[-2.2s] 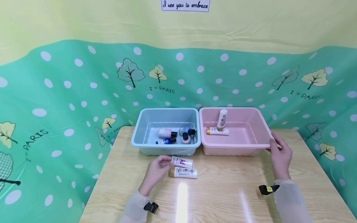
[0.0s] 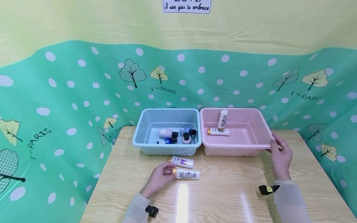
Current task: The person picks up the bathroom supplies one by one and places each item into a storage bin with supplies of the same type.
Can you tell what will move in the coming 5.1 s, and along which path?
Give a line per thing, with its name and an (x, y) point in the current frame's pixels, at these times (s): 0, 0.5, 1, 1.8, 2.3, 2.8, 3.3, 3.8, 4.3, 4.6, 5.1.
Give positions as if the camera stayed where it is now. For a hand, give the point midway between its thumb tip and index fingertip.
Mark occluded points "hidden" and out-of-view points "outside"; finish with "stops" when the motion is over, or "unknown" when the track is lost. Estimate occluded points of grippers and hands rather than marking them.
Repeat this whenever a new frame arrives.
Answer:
white tube with gold cap and black text: (186, 174) (186, 173) (194, 165) (217, 124) (234, 106) (230, 114) (237, 139) stops
left hand: (174, 173) (175, 172) (180, 165) (202, 122) (221, 100) (220, 107) (219, 102) (208, 111) (186, 131) (178, 144) (169, 159)

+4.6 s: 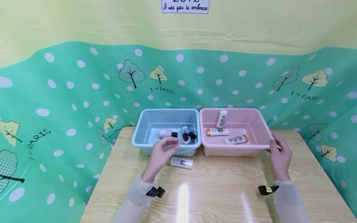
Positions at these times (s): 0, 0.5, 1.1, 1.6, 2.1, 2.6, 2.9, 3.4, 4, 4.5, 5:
white tube with gold cap and purple label: (181, 163) (181, 163) (181, 163) (181, 163) (182, 164) (182, 165) (184, 164) (190, 167) (200, 156) (212, 130) (228, 107)
left hand: (177, 144) (168, 159) (165, 160) (168, 162) (170, 164) (170, 165) (171, 164) (176, 164) (184, 154) (194, 126) (214, 102)

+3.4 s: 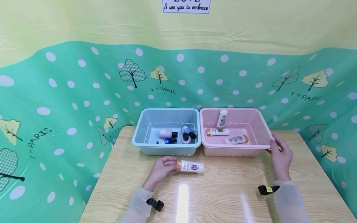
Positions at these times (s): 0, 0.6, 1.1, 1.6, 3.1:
white tube with gold cap and purple label: (190, 167) (200, 156) (212, 130) (228, 107) (236, 131)
left hand: (176, 164) (184, 153) (195, 126) (214, 101) (215, 104)

